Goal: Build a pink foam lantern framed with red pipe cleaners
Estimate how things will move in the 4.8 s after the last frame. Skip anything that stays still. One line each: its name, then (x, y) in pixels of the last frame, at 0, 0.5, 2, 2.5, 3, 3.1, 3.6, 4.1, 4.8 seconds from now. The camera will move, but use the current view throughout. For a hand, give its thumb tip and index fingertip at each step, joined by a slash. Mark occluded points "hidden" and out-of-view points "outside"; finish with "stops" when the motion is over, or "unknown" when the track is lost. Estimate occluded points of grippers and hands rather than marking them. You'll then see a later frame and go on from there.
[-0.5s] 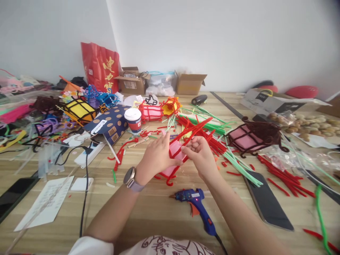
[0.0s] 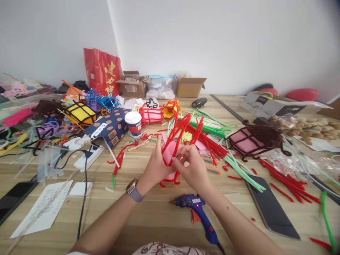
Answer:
pink foam lantern with long red pipe cleaner stems: (171, 157) (167, 153) (149, 146) (120, 161) (143, 149) (158, 153) (179, 162) (179, 164) (178, 161)
blue hot glue gun: (195, 206) (195, 206) (188, 205) (129, 176) (136, 171) (147, 159) stops
orange and grey pliers: (210, 168) (210, 168) (210, 168) (210, 168) (210, 168) (210, 168) (210, 168) (204, 165) (198, 162)
left hand: (180, 166)/(159, 134) (171, 160)/(151, 138) (148, 144)/(126, 128) (115, 162)/(84, 126) (142, 146)/(117, 120) (161, 153)/(136, 128) unknown
right hand: (175, 158)/(180, 156) (184, 169)/(181, 171) (199, 218)/(197, 210) (136, 183)/(133, 178) (133, 171)/(139, 167) (159, 175)/(160, 178) (193, 169)/(191, 164) (198, 162)/(194, 163) (204, 170)/(201, 161)

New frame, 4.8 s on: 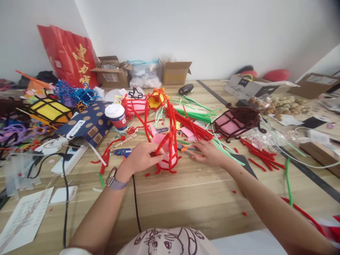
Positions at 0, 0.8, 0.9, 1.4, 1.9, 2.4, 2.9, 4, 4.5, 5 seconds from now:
pink foam lantern with long red pipe cleaner stems: (165, 152) (164, 152) (164, 154) (168, 155) (169, 160) (181, 159) (192, 162) (187, 167) stops
orange and grey pliers: (187, 149) (212, 170) (209, 175) (212, 181) (208, 174) (219, 182) hidden (224, 173) stops
left hand: (166, 156)/(164, 160) (166, 147)/(161, 153) (166, 148)/(162, 154) (178, 155)/(174, 162) (145, 179)/(145, 177) (180, 164)/(179, 165) (196, 173)/(203, 170) (207, 180)/(216, 172) (207, 179)/(214, 174) (210, 180)/(213, 174)
right hand: (192, 155)/(190, 147) (231, 188)/(203, 176) (224, 203)/(198, 185) (212, 198)/(194, 182) (205, 187)/(194, 176) (217, 192)/(206, 178) unknown

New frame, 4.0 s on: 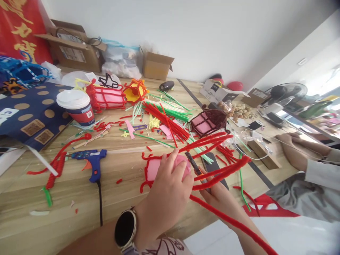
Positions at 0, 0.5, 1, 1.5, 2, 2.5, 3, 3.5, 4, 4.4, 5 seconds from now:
orange and grey pliers: (198, 171) (199, 173) (198, 173) (197, 174) (196, 175) (200, 175) (198, 176) (202, 174) stops
left hand: (184, 182)/(192, 173) (184, 181)/(190, 176) (187, 183)/(190, 175) (185, 181)/(187, 175) (183, 182)/(188, 176) (184, 182)/(191, 178) (180, 182)/(186, 180) (184, 180)/(191, 179) (187, 183)/(192, 174) stops
right hand: (198, 185)/(190, 169) (197, 182)/(191, 167) (197, 183)/(189, 172) (197, 183)/(194, 186) (196, 185)/(192, 183) (195, 183)/(192, 182) (193, 184)/(190, 188) (198, 181)/(191, 172) (200, 181)/(193, 183) (200, 181)/(197, 184) (201, 182)/(197, 185)

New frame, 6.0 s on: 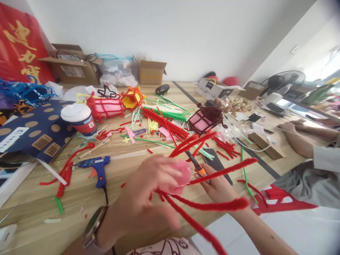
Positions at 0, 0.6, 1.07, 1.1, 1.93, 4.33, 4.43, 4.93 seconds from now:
pink foam lantern with long red pipe cleaner stems: (173, 177) (164, 178) (164, 186) (164, 186) (163, 188) (173, 190) (171, 190) (170, 190)
orange and grey pliers: (201, 171) (194, 171) (195, 173) (195, 173) (193, 174) hidden hidden hidden
left hand: (176, 193)/(176, 181) (181, 161)/(176, 161) (181, 161)/(175, 161) (181, 161)/(175, 161) (186, 169)/(182, 171) (174, 158)/(175, 164) (173, 159)/(175, 164) (169, 158)/(171, 164)
right hand: (197, 175)/(194, 173) (192, 173)/(190, 171) (196, 177)/(192, 172) (196, 177)/(192, 173) (189, 177)/(190, 179) unknown

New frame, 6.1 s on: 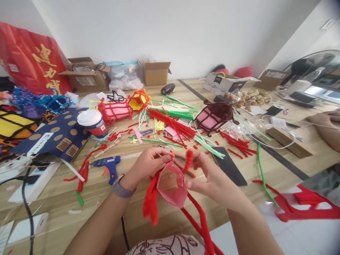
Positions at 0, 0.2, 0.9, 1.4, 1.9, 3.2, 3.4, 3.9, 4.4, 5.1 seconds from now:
pink foam lantern with long red pipe cleaner stems: (171, 183) (171, 186) (168, 183) (167, 180) stops
black smartphone: (229, 166) (229, 166) (229, 166) (228, 165) (217, 151) (223, 152) (225, 157) (225, 164) stops
left hand: (173, 157)/(174, 159) (173, 159)/(174, 161) (165, 159)/(171, 163) (163, 158)/(166, 163) (162, 158)/(163, 163) stops
right hand: (183, 172)/(185, 160) (177, 168)/(177, 161) (175, 164)/(175, 159) (220, 168)/(238, 164) (209, 160)/(235, 148) (214, 162)/(239, 151) (218, 163)/(240, 153) (226, 159)/(228, 157) (257, 178)/(248, 169) (246, 176)/(243, 170)

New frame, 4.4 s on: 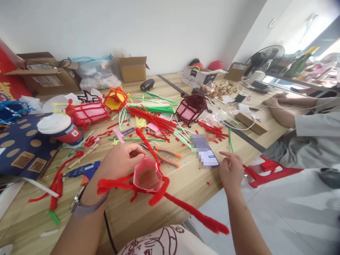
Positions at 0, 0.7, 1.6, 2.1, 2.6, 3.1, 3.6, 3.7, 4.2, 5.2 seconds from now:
pink foam lantern with long red pipe cleaner stems: (147, 176) (147, 176) (122, 193) (118, 197) stops
black smartphone: (205, 152) (205, 152) (164, 158) (158, 161) (160, 161) (160, 161) (160, 161) (160, 161) (160, 161) (155, 158)
left hand: (144, 155)/(145, 159) (144, 155)/(144, 160) (125, 166)/(126, 170) (120, 170)/(125, 174) (119, 169)/(125, 174) (121, 170)/(125, 175) (122, 171)/(126, 176) (122, 171)/(126, 176) (121, 171)/(125, 176) (119, 173)/(122, 179)
right hand: (228, 157)/(221, 151) (220, 158)/(219, 153) (167, 169)/(173, 154) (160, 174)/(170, 153) (163, 143)/(161, 143) (164, 147)/(160, 147) (163, 148)/(158, 150) (163, 149)/(159, 151) (176, 131)/(169, 139) (156, 168)/(163, 147)

